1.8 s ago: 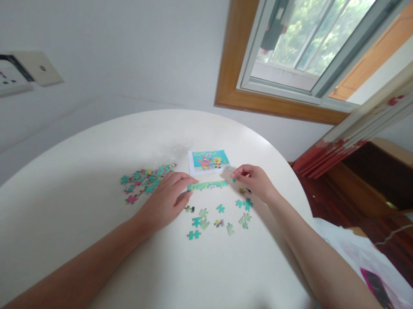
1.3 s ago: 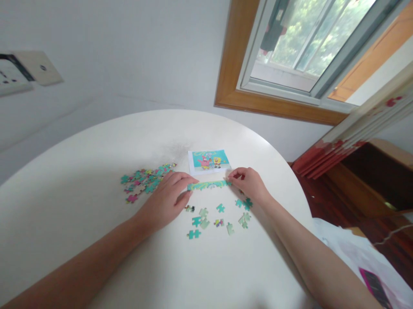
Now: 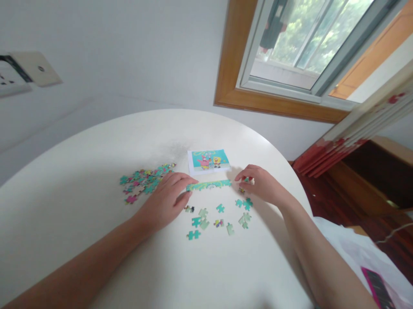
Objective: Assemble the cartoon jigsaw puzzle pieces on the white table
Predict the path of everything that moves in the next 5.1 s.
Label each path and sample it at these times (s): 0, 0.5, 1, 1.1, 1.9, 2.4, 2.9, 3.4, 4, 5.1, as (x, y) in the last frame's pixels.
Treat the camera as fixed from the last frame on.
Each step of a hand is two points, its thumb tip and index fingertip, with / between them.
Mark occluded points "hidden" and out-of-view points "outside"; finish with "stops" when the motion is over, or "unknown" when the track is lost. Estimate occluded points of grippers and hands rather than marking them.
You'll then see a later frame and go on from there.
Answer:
teal jigsaw corner piece: (239, 203) (239, 202) (229, 197) (230, 188) (232, 180) stops
right hand: (243, 185)/(236, 185) (243, 204)/(239, 204) (238, 196)/(232, 198) (238, 188)/(232, 189) (236, 178)/(232, 181) (241, 178)/(236, 179) (242, 181)/(234, 182) (248, 176)/(239, 175) (243, 184)/(237, 186) (226, 210)/(220, 208)

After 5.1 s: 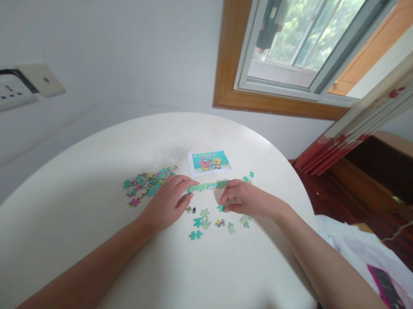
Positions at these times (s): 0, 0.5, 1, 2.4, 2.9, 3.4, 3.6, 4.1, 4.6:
turquoise jigsaw piece: (221, 208) (225, 204) (230, 203) (241, 191) (240, 196) (240, 196) (240, 196) (203, 194) (193, 193)
left hand: (191, 193)/(198, 186) (191, 193)/(198, 187) (191, 193)/(198, 186) (190, 193)/(198, 186) (190, 193)/(198, 186) (193, 197)/(199, 184) (194, 200)/(201, 185) (197, 199)/(199, 192) (191, 196)/(191, 190)
right hand: (227, 210)/(221, 208) (228, 205)/(231, 206) (233, 205)/(233, 204) (249, 194)/(244, 192) (246, 196)/(244, 197) (247, 196)/(244, 196) (243, 195)/(241, 197) (207, 194)/(209, 196) (197, 190)/(199, 196)

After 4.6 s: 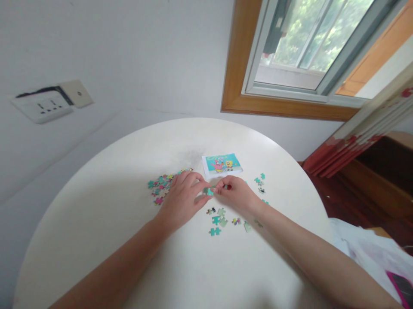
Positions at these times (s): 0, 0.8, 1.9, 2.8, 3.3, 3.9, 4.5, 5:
left hand: (208, 195)/(208, 189) (205, 199)/(205, 191) (203, 199)/(204, 190) (203, 198)/(204, 192) (203, 198)/(204, 194) (200, 194)/(206, 187) stops
right hand: (214, 189)/(216, 195) (217, 194)/(214, 199) (215, 192)/(213, 193) (214, 199)/(210, 194) (215, 198)/(210, 198) (217, 198)/(212, 195) (214, 198)/(210, 195) (212, 199)/(210, 194)

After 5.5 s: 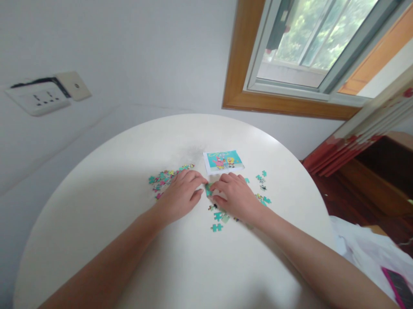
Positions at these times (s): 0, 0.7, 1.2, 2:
right hand: (214, 196)/(212, 193) (219, 193)/(213, 195) (227, 212)/(220, 211) (225, 212)/(219, 217)

